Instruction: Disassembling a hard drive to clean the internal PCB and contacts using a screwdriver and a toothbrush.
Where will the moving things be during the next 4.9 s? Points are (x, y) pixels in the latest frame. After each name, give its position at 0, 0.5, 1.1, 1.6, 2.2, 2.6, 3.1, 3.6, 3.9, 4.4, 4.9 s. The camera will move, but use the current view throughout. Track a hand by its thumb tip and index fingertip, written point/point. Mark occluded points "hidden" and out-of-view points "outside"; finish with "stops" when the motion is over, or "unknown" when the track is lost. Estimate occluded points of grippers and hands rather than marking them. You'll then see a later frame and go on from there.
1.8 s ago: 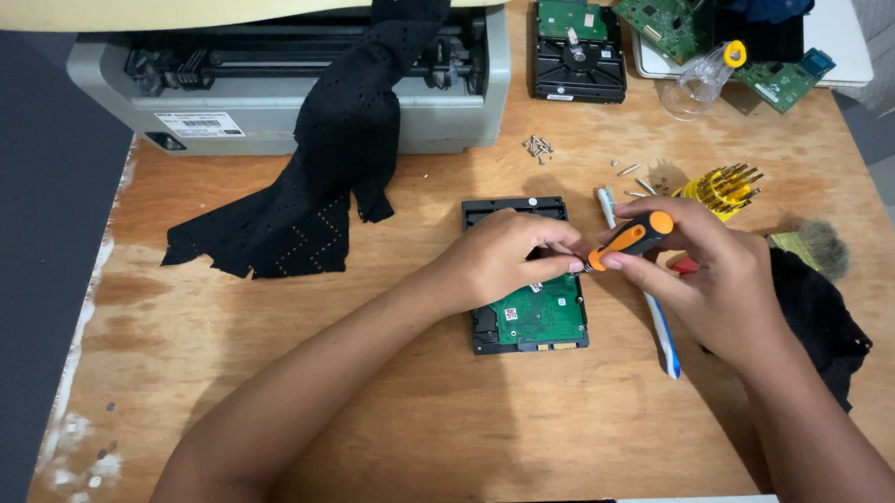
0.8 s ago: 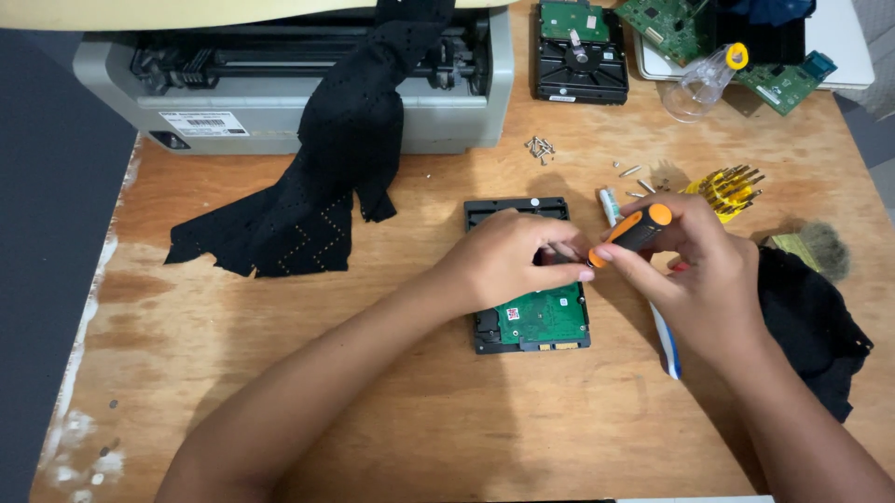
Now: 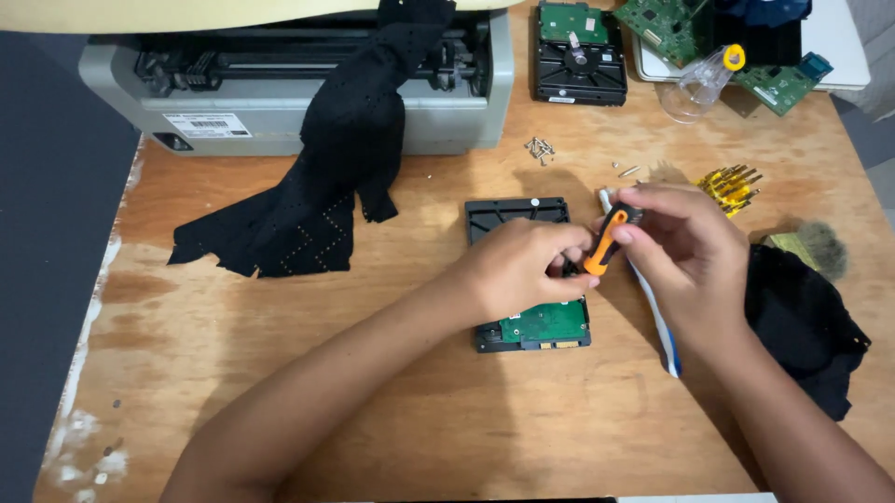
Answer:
orange and black screwdriver: (608, 242) (738, 196) (767, 206) (772, 203) (753, 206) (657, 239) (664, 234) (663, 235) (662, 236) (634, 239) (631, 238)
left hand: (592, 282)/(581, 262) (604, 258)/(607, 250) (588, 235)/(611, 231) (599, 257)/(597, 252) (578, 252)/(561, 270) (584, 258)/(570, 267) (577, 269)/(573, 261) (568, 271)/(564, 272) (573, 267)/(564, 265) (577, 261)/(584, 261) (580, 266)/(574, 264)
right hand: (619, 231)/(628, 200) (781, 176)/(823, 154) (807, 187)/(850, 164) (820, 188)/(866, 161) (797, 188)/(836, 160) (673, 229)/(701, 198) (684, 222)/(712, 192) (680, 222)/(711, 192) (679, 224)/(709, 195) (647, 232)/(679, 205) (645, 232)/(679, 203)

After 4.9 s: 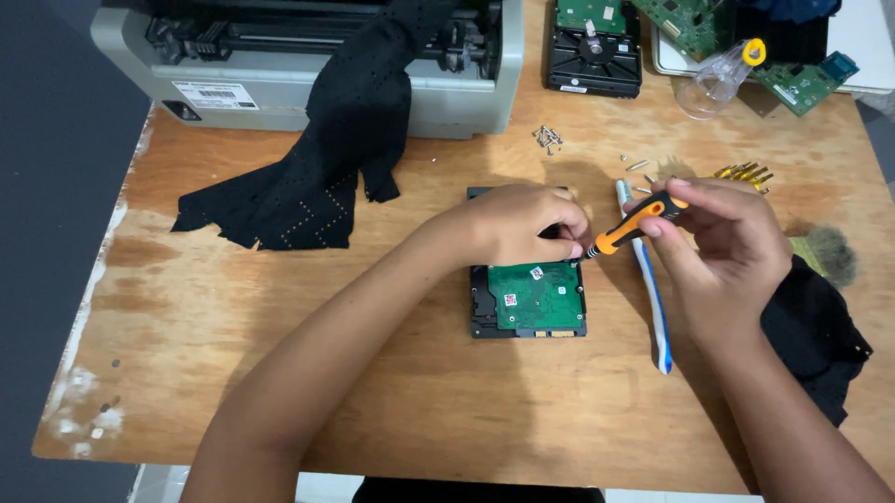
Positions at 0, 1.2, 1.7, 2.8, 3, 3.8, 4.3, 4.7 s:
orange and black screwdriver: (631, 225) (601, 229) (622, 230) (609, 232) (595, 226) (611, 236) (614, 229) (607, 233)
left hand: (578, 253)/(572, 251) (580, 267)/(571, 252) (589, 278)/(604, 228) (605, 267)/(626, 121) (604, 263)/(622, 118) (602, 270)/(616, 116) (604, 272)/(622, 143) (599, 277)/(617, 136)
right hand: (645, 220)/(681, 190) (615, 251)/(621, 195) (614, 238)/(652, 198) (613, 237)/(618, 203) (607, 230)/(609, 199) (604, 251)/(629, 213) (629, 244)/(615, 197) (607, 247)/(612, 208)

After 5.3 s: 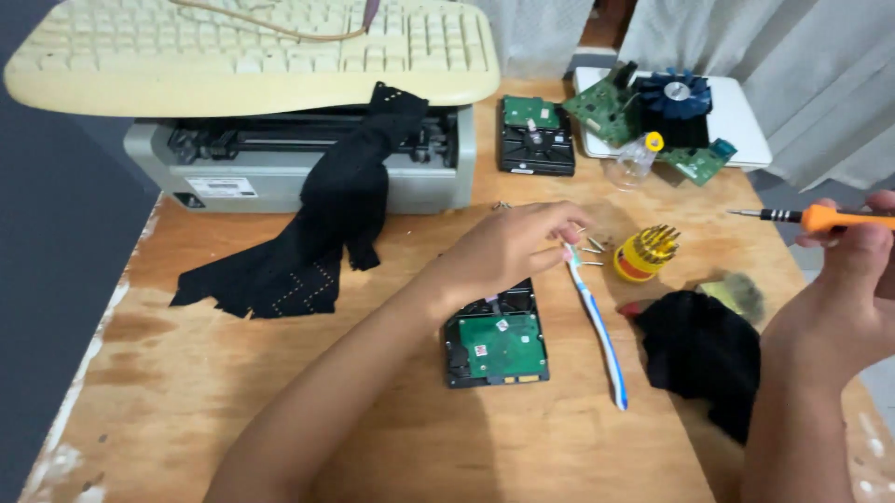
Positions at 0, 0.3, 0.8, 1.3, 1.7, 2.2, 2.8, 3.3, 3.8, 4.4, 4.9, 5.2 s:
orange and black screwdriver: (839, 219) (852, 233) (823, 237) (755, 231) (721, 228) (714, 231) (703, 234) (694, 235) (660, 234) (503, 284) stops
left hand: (572, 256)/(590, 228) (602, 235)/(608, 231) (600, 236)/(609, 228) (451, 307)/(457, 317) (446, 318)/(449, 323) (435, 297)/(449, 314) (463, 324)/(466, 313) (464, 325)/(472, 314) (463, 323)/(473, 314) (459, 316)/(470, 320) stops
right hand: (859, 225)/(860, 214) (845, 226)/outside (815, 228)/(870, 226) (781, 230)/(751, 230) (745, 225)/(718, 223) (739, 225)/(718, 225) (722, 229)/(724, 214) (706, 232)/(711, 216) (642, 237)/(691, 209) (493, 306)/(518, 250) (496, 306)/(523, 250) (498, 315)/(523, 260)

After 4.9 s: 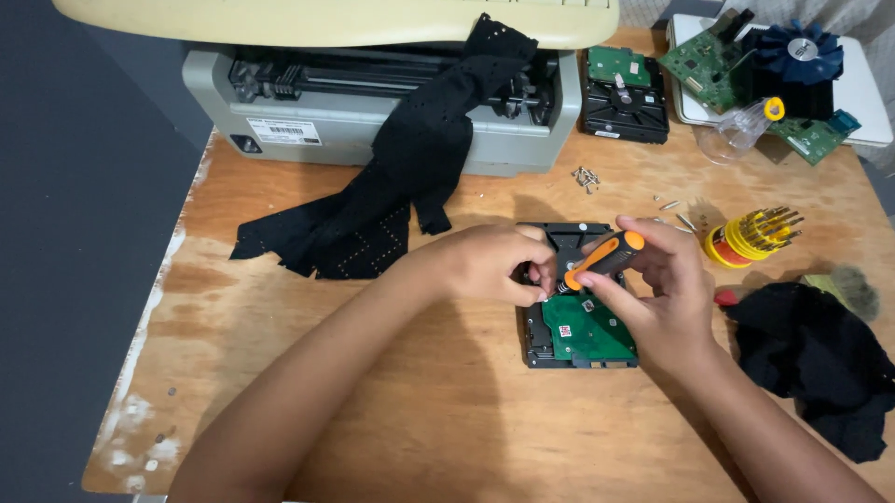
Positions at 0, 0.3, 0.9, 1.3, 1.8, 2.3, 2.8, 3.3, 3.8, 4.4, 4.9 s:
orange and black screwdriver: (600, 261) (597, 267) (597, 269) (596, 265) (593, 260) (595, 259) (596, 261) (589, 265) (573, 268) (576, 252) (590, 265)
left hand: (533, 295)/(544, 297) (534, 298)/(542, 294) (534, 298)/(540, 294) (532, 297)/(540, 295) (530, 296)/(542, 292) (535, 300)/(535, 292) (536, 296)/(540, 288) (567, 300)/(566, 268) (569, 294)/(559, 262) (575, 289)/(599, 196) (580, 298)/(604, 193)
right hand: (583, 284)/(627, 225) (582, 293)/(625, 236) (578, 294)/(623, 238) (579, 287)/(628, 230) (575, 281)/(633, 228) (578, 293)/(626, 233) (569, 294)/(635, 235) (606, 277)/(604, 234) (594, 284)/(564, 248) (596, 272)/(566, 233) (588, 283)/(561, 248)

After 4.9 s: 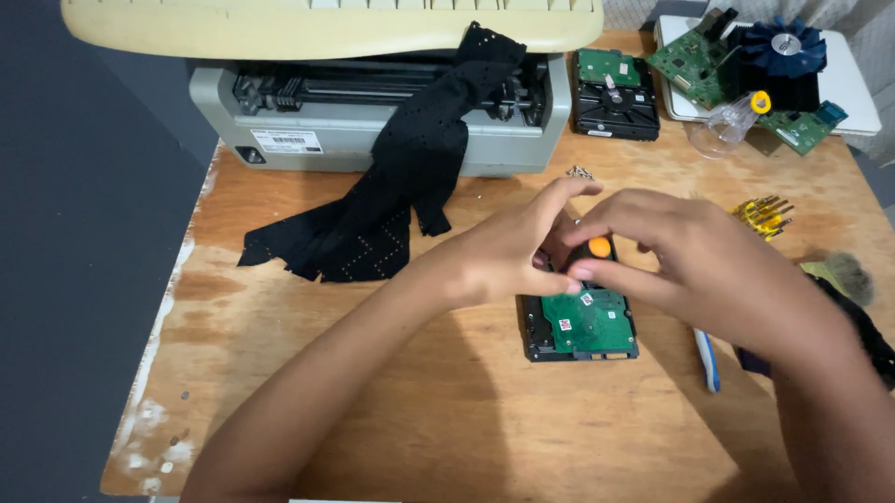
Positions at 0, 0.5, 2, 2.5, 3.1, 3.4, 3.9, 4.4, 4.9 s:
orange and black screwdriver: (587, 257) (589, 256) (872, 368) (846, 385) (854, 386) (853, 386) (855, 383) (861, 384) (727, 320)
left hand: (580, 291)/(599, 189) (578, 297)/(599, 197) (587, 290)/(618, 216) (684, 197)/(699, 204) (708, 240)/(713, 241) (649, 325)/(638, 326) (657, 307)/(629, 333) (648, 326)/(641, 336) (634, 324)/(633, 332)
right hand: (586, 274)/(559, 242) (591, 275)/(565, 251) (835, 385)/outside (842, 397)/outside (854, 392)/outside (862, 391)/outside (856, 391)/outside (863, 389)/outside (721, 342)/(783, 299)

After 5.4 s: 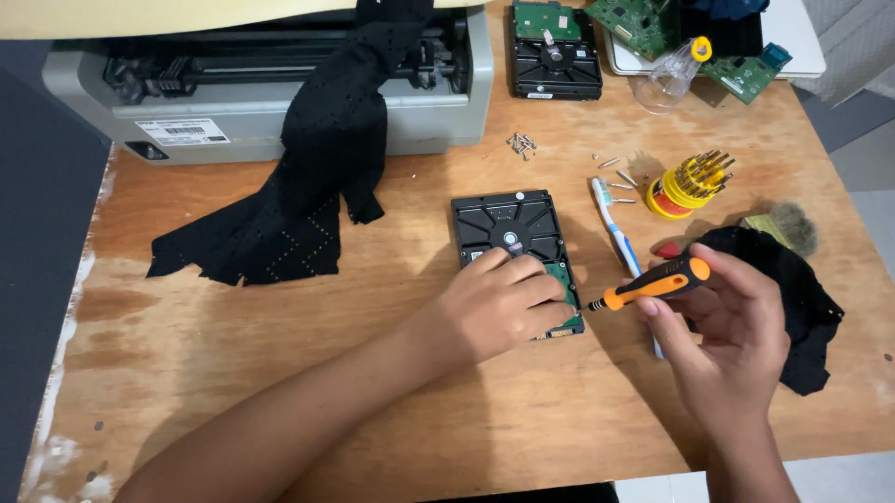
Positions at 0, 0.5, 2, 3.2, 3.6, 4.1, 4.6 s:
orange and black screwdriver: (649, 285) (644, 286) (624, 282) (608, 293) (615, 295) (616, 297) (623, 301)
left hand: (561, 299)/(566, 309) (558, 294)/(561, 310) (617, 316)/(609, 271) (612, 320)/(612, 231) (608, 325)/(606, 234) (612, 327)/(613, 227) (603, 328)/(613, 224)
right hand: (647, 307)/(700, 258) (642, 306)/(697, 260) (632, 296)/(629, 250) (626, 297)/(619, 272) (638, 313)/(625, 267) (633, 319)/(631, 276) (630, 328)/(627, 278)

